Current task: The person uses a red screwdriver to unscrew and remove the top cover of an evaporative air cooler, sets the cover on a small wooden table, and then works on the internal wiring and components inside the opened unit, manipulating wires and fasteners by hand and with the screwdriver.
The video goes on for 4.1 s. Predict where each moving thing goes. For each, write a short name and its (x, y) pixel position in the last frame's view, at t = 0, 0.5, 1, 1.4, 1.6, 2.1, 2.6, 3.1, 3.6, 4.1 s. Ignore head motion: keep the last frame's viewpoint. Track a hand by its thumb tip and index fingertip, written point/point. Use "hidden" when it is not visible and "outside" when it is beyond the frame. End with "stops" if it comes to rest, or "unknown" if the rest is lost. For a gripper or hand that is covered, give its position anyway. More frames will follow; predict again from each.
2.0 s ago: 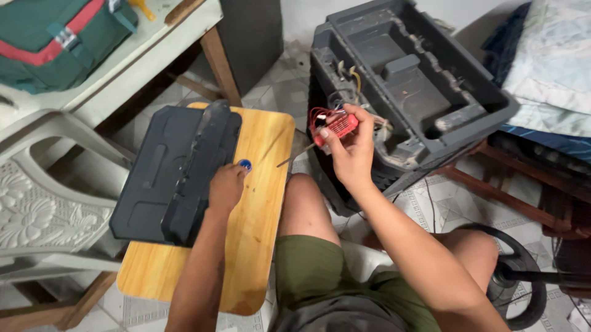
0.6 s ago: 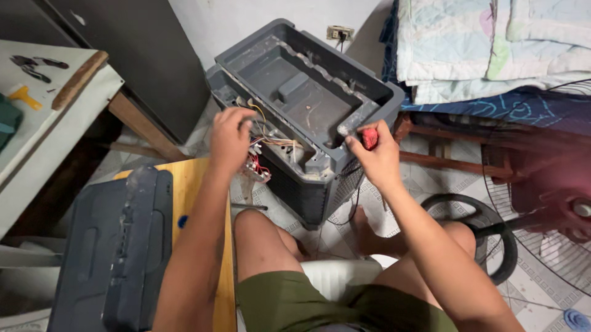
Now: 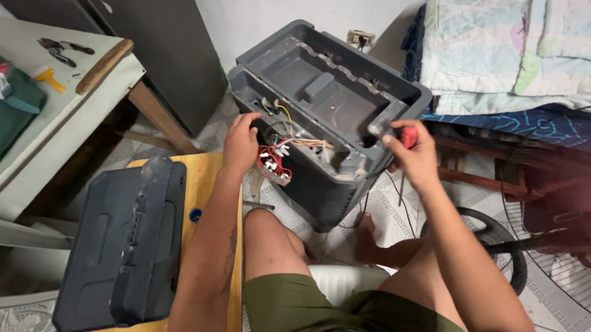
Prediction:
red-handled screwdriver: (408, 144) (428, 126) (421, 102) (426, 104) (429, 119) (443, 152) (453, 158) (456, 160) (465, 146) (464, 139)
gray air cooler body: (325, 118) (322, 120) (318, 114) (317, 113) (317, 119) (323, 139) (329, 143) (332, 147) (346, 145) (342, 145)
left hand: (254, 129)/(258, 115) (255, 121)/(251, 107) (247, 83)/(224, 83) (244, 116)/(221, 98) (240, 137)/(216, 119) (242, 181)/(215, 164) (247, 190)/(221, 172) (251, 195)/(223, 171) (269, 207)/(249, 161) (266, 207)/(247, 156)
right hand: (385, 140)/(394, 129) (408, 125)/(413, 113) (393, 113)/(421, 96) (402, 111)/(422, 96) (403, 126)/(425, 103) (415, 158)/(438, 127) (423, 164)/(446, 136) (429, 167)/(451, 140) (436, 155)/(454, 135) (438, 153)/(454, 134)

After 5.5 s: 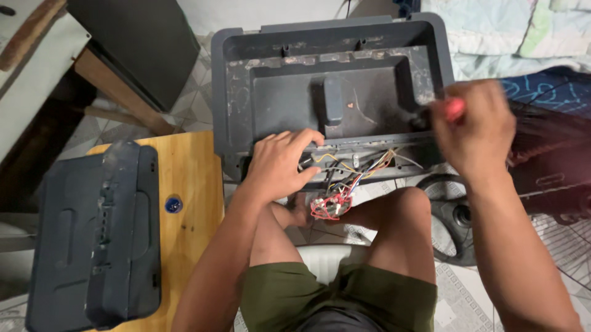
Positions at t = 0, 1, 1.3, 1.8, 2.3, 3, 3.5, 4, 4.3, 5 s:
red-handled screwdriver: (452, 111) (397, 169) (461, 131) (421, 134) (416, 133) (377, 133) (361, 132) (373, 112) (372, 110) (369, 104)
gray air cooler body: (331, 106) (335, 110) (333, 107) (333, 106) (334, 106) (339, 106) (335, 115) (333, 121) stops
left hand: (318, 169)/(318, 140) (326, 179)/(324, 137) (324, 180)/(324, 140) (324, 180)/(327, 140) (322, 181)/(325, 139) (321, 178)/(325, 137) (344, 164)/(345, 151) (346, 151)/(348, 142) (347, 146)/(343, 137) (347, 145)/(343, 134)
right hand: (435, 109)/(447, 98) (382, 182)/(378, 152) (473, 136)/(497, 89) (432, 138)/(457, 104) (418, 141)/(440, 104) (353, 141)/(367, 105) (358, 135)/(355, 107) (356, 114)/(369, 83) (364, 112)/(367, 78) (367, 104)/(363, 60)

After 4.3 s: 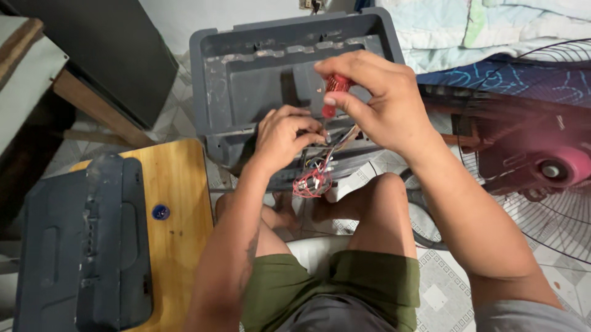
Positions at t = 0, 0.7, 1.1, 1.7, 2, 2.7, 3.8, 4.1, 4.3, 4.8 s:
red-handled screwdriver: (333, 94) (329, 88) (328, 88) (336, 85) (332, 80) (333, 82) (324, 87) (327, 88) (333, 85) (329, 81)
right hand: (327, 97)/(325, 65) (329, 89)/(318, 49) (322, 91)/(317, 55) (336, 84)/(323, 46) (322, 79)/(325, 35) (331, 75)/(320, 45) (316, 88)/(313, 49) (342, 88)/(318, 50) (325, 91)/(319, 44) (320, 83)/(319, 46)

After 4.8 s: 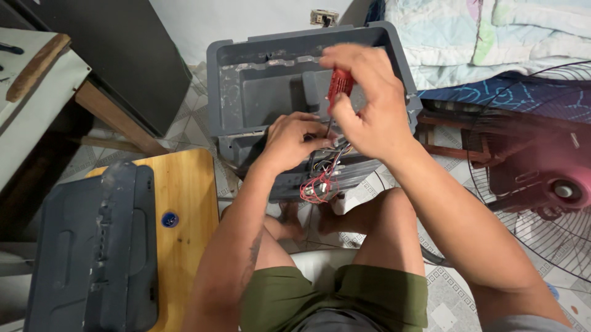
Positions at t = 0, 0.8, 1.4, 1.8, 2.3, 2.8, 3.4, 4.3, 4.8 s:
red-handled screwdriver: (338, 94) (336, 92) (343, 93) (344, 94) (350, 93) (339, 90) (348, 89) (343, 94) (347, 91)
right hand: (329, 96)/(329, 61) (327, 100)/(323, 63) (336, 95)/(330, 61) (342, 99)/(328, 56) (331, 97)/(336, 44) (335, 102)/(337, 41) (336, 96)/(348, 35) (333, 105)/(334, 45) (337, 102)/(338, 43)

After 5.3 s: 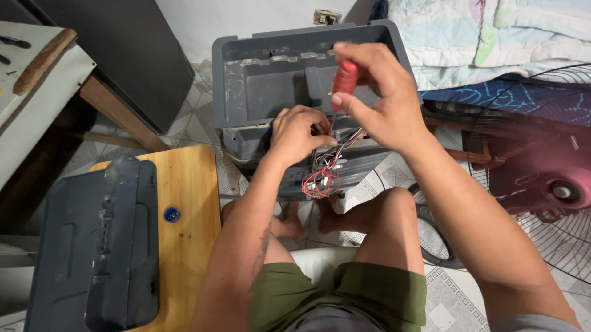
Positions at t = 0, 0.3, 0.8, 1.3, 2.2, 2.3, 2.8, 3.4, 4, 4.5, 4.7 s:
red-handled screwdriver: (343, 90) (339, 93) (354, 85) (352, 85) (351, 84) (351, 84) (340, 94) (345, 93) (345, 94) (345, 88) (354, 84)
left hand: (335, 144)/(325, 135) (335, 148)/(322, 134) (334, 141)/(327, 132) (333, 141)/(326, 132) (333, 142)/(326, 132) (333, 143)/(326, 132) (333, 144)/(325, 133) (316, 139)/(325, 129) (318, 136)/(324, 130) (320, 151)/(325, 131) (318, 151)/(326, 132)
right hand: (335, 98)/(340, 51) (338, 93)/(331, 57) (335, 96)/(357, 25) (339, 92)/(356, 33) (339, 92)/(355, 33) (338, 92)/(354, 34) (331, 108)/(332, 50) (333, 106)/(336, 52) (341, 108)/(343, 43) (342, 91)/(347, 54) (351, 92)/(349, 50)

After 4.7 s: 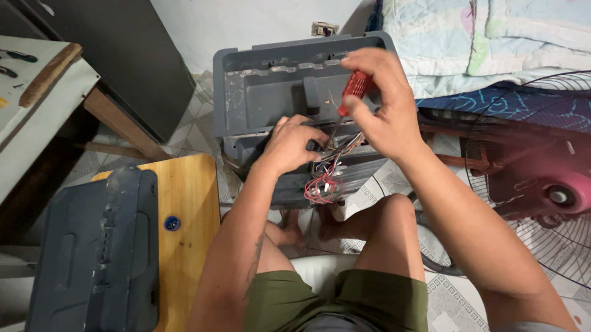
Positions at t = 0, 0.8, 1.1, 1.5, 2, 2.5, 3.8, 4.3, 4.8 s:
red-handled screwdriver: (352, 95) (357, 94) (358, 93) (355, 97) (355, 98) (353, 97) (359, 62) (349, 59) (354, 53)
left hand: (318, 160)/(325, 141) (318, 159)/(325, 143) (318, 159)/(326, 141) (318, 160)/(325, 144) (320, 160)/(325, 146) (320, 159)/(327, 144) (333, 137)/(330, 128) (327, 131)/(326, 123) (325, 129)/(323, 122)
right hand: (349, 103)/(346, 63) (343, 101)/(355, 48) (346, 103)/(356, 51) (343, 107)/(351, 57) (342, 109)/(350, 60) (337, 101)/(344, 55) (358, 72)/(372, 26) (336, 87)/(338, 74) (339, 82)/(342, 70)

